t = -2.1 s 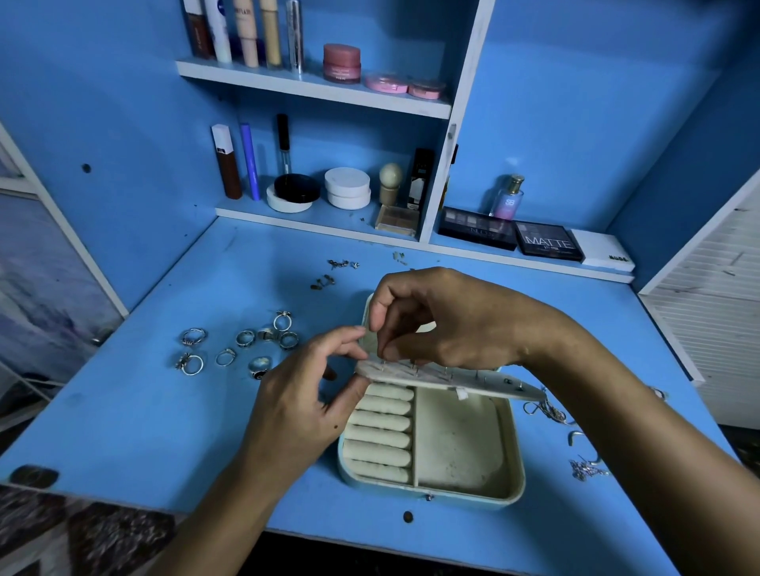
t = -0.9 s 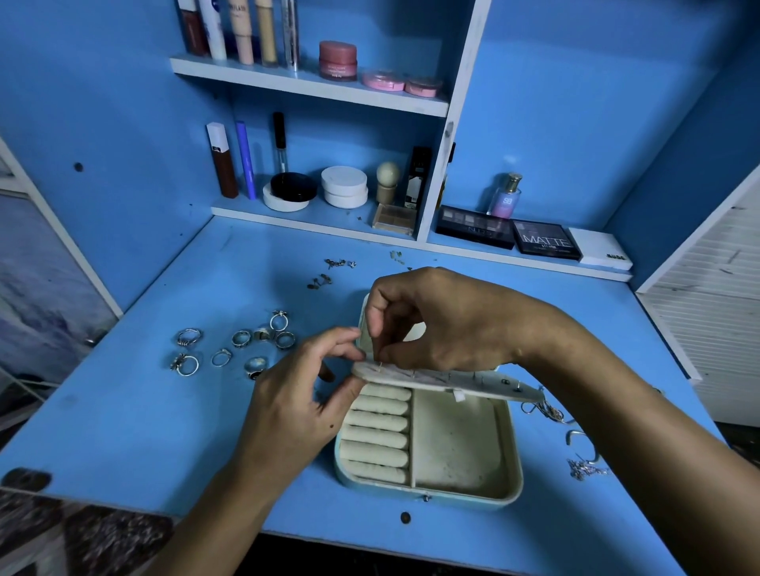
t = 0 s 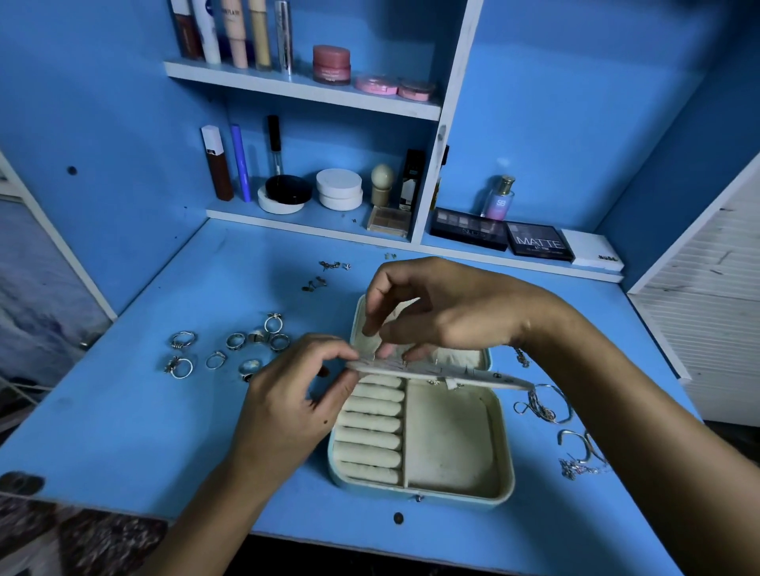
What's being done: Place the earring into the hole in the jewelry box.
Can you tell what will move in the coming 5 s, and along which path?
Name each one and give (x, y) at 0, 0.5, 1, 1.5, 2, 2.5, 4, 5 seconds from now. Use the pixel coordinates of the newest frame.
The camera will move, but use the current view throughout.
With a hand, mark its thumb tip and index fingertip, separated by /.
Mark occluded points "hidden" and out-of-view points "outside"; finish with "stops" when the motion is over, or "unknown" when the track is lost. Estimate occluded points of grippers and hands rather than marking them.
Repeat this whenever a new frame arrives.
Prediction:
jewelry box with hinged earring panel: (437, 374) (435, 332) (424, 321) (419, 326) stops
small silver stud earring: (325, 265) (325, 265) (325, 265) (325, 265) hidden hidden (372, 309) (368, 325)
left hand: (352, 363)/(349, 348) (379, 317)/(362, 309) (372, 304)/(370, 288) (366, 309)/(365, 300) (355, 266)/(358, 258) (354, 262)/(345, 252) (363, 319)/(375, 305) (371, 338)/(372, 323)
right hand: (381, 331)/(374, 321) (507, 241)/(479, 256) (502, 270)/(463, 276) (488, 286)/(462, 304) (485, 287)/(466, 315) (485, 286)/(463, 310) (486, 285)/(463, 307) (485, 285)/(478, 320)

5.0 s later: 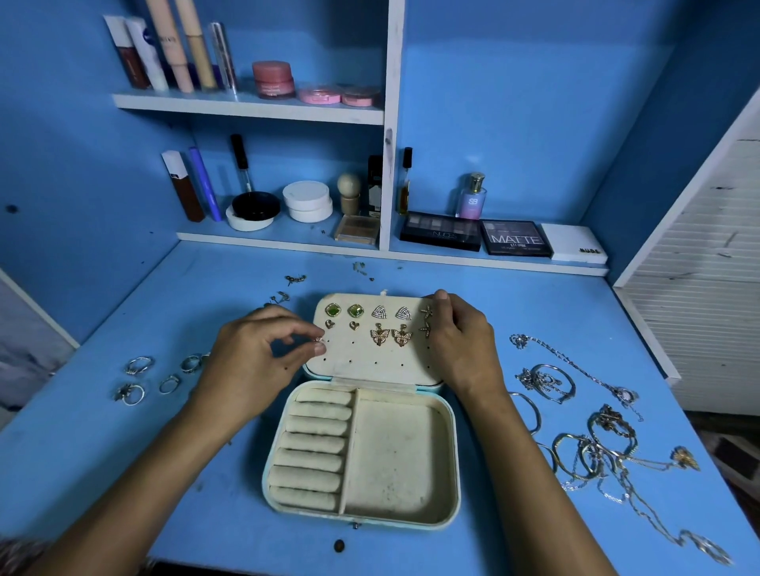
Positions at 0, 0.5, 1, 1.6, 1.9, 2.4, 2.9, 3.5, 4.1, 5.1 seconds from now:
left hand: (323, 353)/(323, 338) (329, 351)/(330, 333) (321, 319)/(316, 297) (325, 337)/(329, 309) stops
right hand: (442, 291)/(437, 328) (443, 290)/(437, 327) (442, 289)/(435, 327) (441, 290)/(431, 327) (442, 288)/(432, 326) (420, 260)/(412, 269) (313, 270)/(312, 273) (306, 283)/(306, 271) (315, 280)/(312, 278) (359, 265)/(357, 268)

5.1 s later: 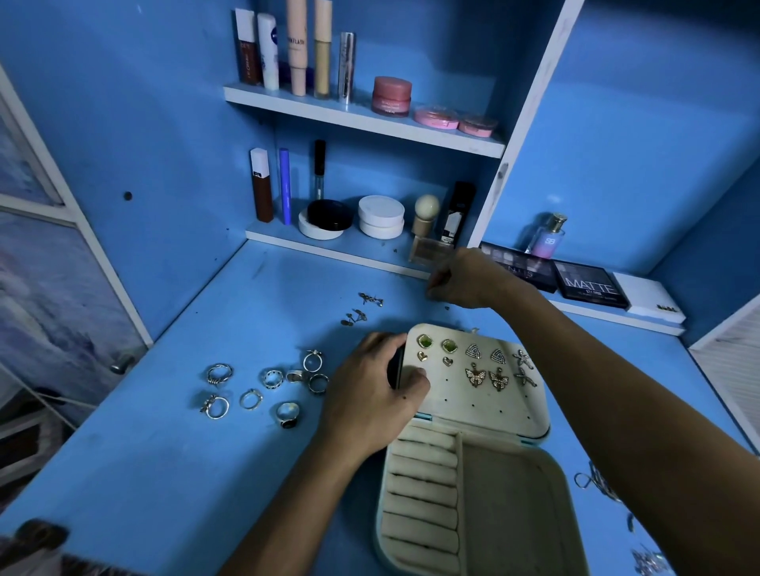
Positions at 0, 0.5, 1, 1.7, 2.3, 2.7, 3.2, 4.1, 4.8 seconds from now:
jewelry box with hinged earring panel: (475, 380) (475, 380) (475, 381) (476, 378) (493, 381) (512, 429) (499, 459) stops
left hand: (419, 370)/(419, 339) (419, 369)/(419, 339) (419, 369)/(418, 338) (423, 370)/(418, 333) (426, 374)/(426, 334) (433, 421)/(429, 372) (414, 444)/(414, 390) (420, 448)/(413, 385) (427, 446)/(406, 382)
right hand: (435, 292)/(431, 294) (437, 287)/(443, 299) (441, 280)/(438, 287) (491, 287)/(482, 288) (542, 304)/(537, 302) (515, 329)/(509, 326) (457, 387)/(448, 372) (436, 408)/(423, 387) (430, 406)/(433, 388)

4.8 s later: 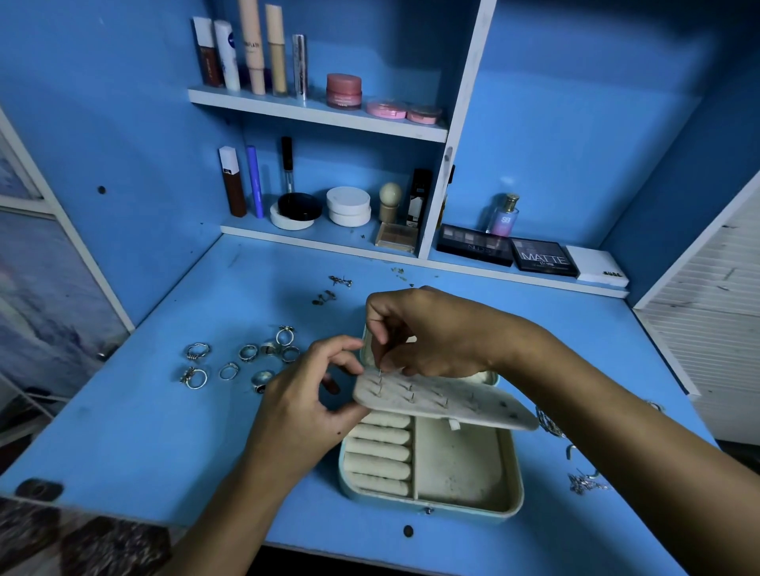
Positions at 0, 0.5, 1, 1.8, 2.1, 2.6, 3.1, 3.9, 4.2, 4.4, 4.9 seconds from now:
jewelry box with hinged earring panel: (444, 398) (445, 398) (444, 402) (444, 402) (445, 399) (444, 402) (444, 395) (436, 332) (431, 338) (429, 342) (426, 344)
left hand: (381, 392)/(360, 338) (373, 396)/(356, 341) (381, 394)/(354, 340) (380, 394)/(354, 341) (376, 396)/(354, 343) (377, 389)/(355, 345) (362, 384)/(355, 360) (382, 338)/(375, 317) (377, 337)/(372, 320) (376, 337)/(373, 321) (368, 302)/(366, 305)
right hand: (385, 361)/(384, 342) (385, 360)/(383, 343) (378, 366)/(386, 347) (382, 365)/(383, 351) (385, 364)/(383, 348) (383, 367)/(381, 350) (381, 358)/(383, 348) (520, 283)/(479, 294) (511, 284)/(472, 300) (498, 290)/(467, 307) (491, 292)/(466, 316)

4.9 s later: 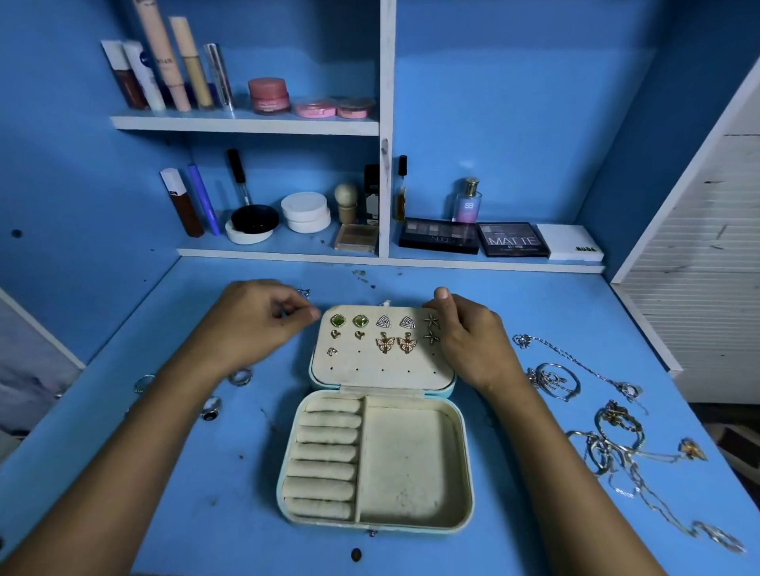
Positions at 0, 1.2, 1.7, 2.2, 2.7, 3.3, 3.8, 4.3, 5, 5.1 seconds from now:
small silver stud earring: hidden hidden (310, 272) (340, 304) (353, 331) (358, 349) stops
left hand: (315, 312)/(314, 315) (297, 283)/(299, 285) (306, 277)/(305, 268) (332, 311)/(341, 302) (346, 338)/(351, 334) (360, 358)/(354, 347) (364, 361)/(360, 351) (364, 362)/(363, 351) (358, 331)/(338, 295) (358, 336)/(338, 299)

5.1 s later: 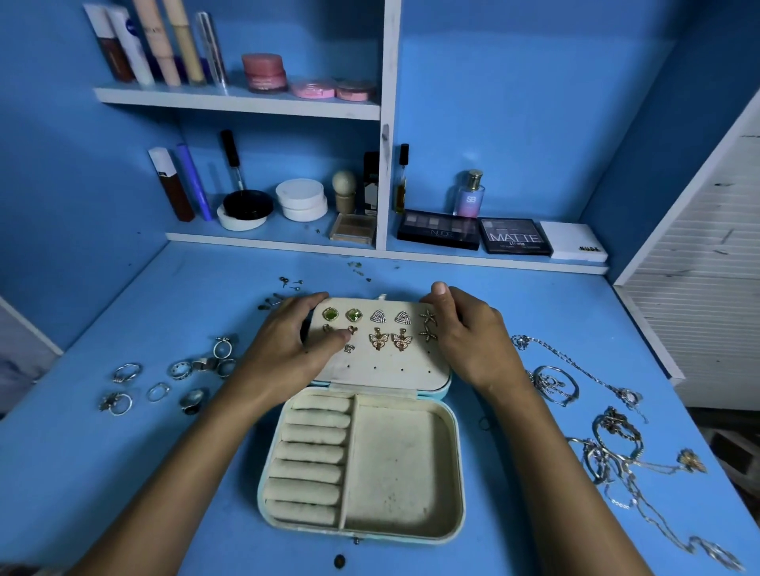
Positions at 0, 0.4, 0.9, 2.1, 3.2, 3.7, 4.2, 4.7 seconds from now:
jewelry box with hinged earring panel: (379, 344) (377, 345) (379, 346) (373, 345) (375, 338) (370, 346) (372, 399) (371, 412)
left hand: (350, 332)/(331, 291) (345, 342)/(331, 293) (351, 340)/(331, 291) (348, 336)/(326, 287) (346, 336)/(325, 279) (343, 351)/(305, 290) (321, 392)/(312, 342) (319, 398)/(314, 349)
right hand: (439, 282)/(427, 314) (441, 285)/(420, 311) (438, 276)/(421, 313) (354, 262)/(353, 267) (434, 273)/(433, 276) (437, 281)/(426, 273) (411, 327)/(400, 324) (402, 330)/(393, 332)

